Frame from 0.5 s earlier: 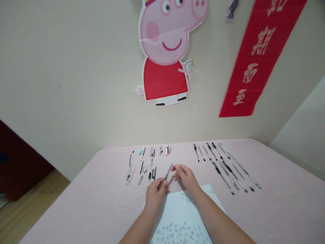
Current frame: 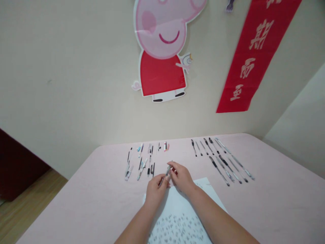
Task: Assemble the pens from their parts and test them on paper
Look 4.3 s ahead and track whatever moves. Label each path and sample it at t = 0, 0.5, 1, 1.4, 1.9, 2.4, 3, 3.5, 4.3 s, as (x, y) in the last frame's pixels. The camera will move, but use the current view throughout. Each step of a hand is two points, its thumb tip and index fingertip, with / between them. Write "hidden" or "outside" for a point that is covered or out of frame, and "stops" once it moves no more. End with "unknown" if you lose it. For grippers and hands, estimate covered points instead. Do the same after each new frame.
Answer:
gray translucent pen: (167, 173) (190, 165) (189, 185) (189, 184) (189, 184) (189, 184) (189, 184) (189, 184) (196, 182)
left hand: (168, 177)/(170, 178) (166, 181)/(171, 179) (166, 189)/(175, 191) stops
right hand: (172, 171)/(166, 164) (178, 166)/(176, 170) (182, 190)/(180, 191) (181, 190)/(180, 192) (182, 190)/(180, 192) (182, 189)/(180, 191) (182, 190)/(180, 192) (183, 190)/(181, 192) (181, 177)/(179, 176)

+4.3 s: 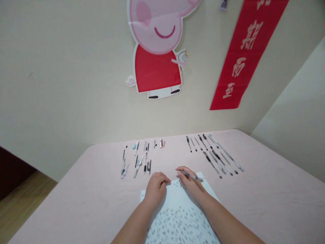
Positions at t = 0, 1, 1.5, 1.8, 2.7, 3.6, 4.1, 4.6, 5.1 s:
gray translucent pen: (191, 176) (178, 179) (175, 184) (170, 176) (175, 164) (185, 144) stops
left hand: (162, 184)/(171, 184) (175, 187)/(179, 181) (175, 183)/(177, 181) (170, 177)/(170, 174) (168, 177)/(168, 169) (169, 179)/(172, 177) stops
right hand: (178, 172)/(176, 171) (180, 175)/(174, 161) (177, 176)/(170, 165) (173, 182)/(168, 171) (178, 172)/(173, 167) (185, 151)/(180, 148) stops

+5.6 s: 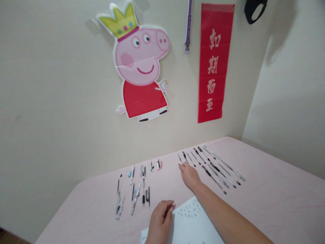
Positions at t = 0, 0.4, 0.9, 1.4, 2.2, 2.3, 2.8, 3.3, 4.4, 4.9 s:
white pen barrel with pink print: (158, 165) (158, 165) (159, 166) (162, 173) (164, 185) (163, 182) (155, 199) (157, 199) (158, 201) (158, 201)
black ink refill: (159, 164) (159, 164) (161, 164) (164, 172) (164, 172) (164, 172) (164, 172) (165, 172) (162, 178) (161, 181)
pink translucent pen tip section: (161, 164) (161, 164) (163, 165) (166, 172) stops
left hand: (172, 207)/(175, 204) (172, 208)/(176, 205) (172, 208)/(175, 205) (170, 204)/(173, 204) (166, 202)/(168, 200) (166, 201)/(166, 200) (157, 195)/(160, 195) (160, 195)/(163, 199) stops
right hand: (183, 169)/(179, 166) (165, 174)/(161, 170) (158, 178)/(156, 171) (164, 189)/(160, 183) (168, 186)/(162, 184) (168, 186)/(162, 181) (159, 195)/(158, 192) (164, 189)/(161, 179) (169, 182)/(168, 185) (169, 183)/(166, 184)

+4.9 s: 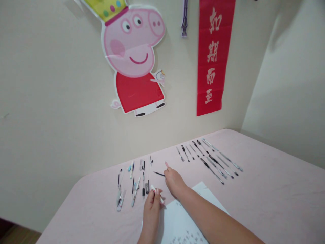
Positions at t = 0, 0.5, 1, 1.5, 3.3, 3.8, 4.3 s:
black ink refill: (160, 174) (167, 168) (167, 171) (165, 176) hidden hidden hidden
right hand: (168, 176)/(165, 177) (163, 176)/(163, 174) (163, 177)/(164, 178) (161, 187)/(158, 185) (170, 166)/(168, 164) (170, 164)/(170, 168) (170, 164)/(168, 167)

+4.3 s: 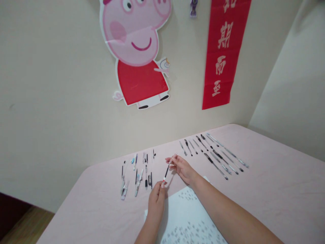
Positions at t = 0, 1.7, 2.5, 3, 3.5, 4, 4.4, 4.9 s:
white pen barrel with pink print: hidden hidden (160, 186) (160, 186) (168, 187) stops
pink translucent pen tip section: (171, 161) (165, 175) (165, 175) (165, 174) (168, 172) (168, 171) (168, 170) (166, 169)
right hand: (172, 158)/(171, 161) (165, 173)/(165, 172) (164, 173)/(165, 170) (167, 169)/(165, 170) (167, 167)/(170, 171) (168, 167)/(165, 170) stops

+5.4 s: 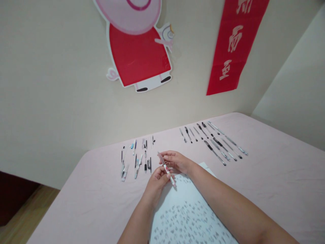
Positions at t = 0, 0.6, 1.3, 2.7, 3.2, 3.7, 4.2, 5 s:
left hand: (171, 173)/(170, 170) (171, 172)/(170, 171) (171, 173)/(170, 168) (173, 173)/(171, 169) (173, 174)/(171, 171) (173, 174)/(171, 173) (174, 175)/(172, 175) (176, 177)/(174, 176)

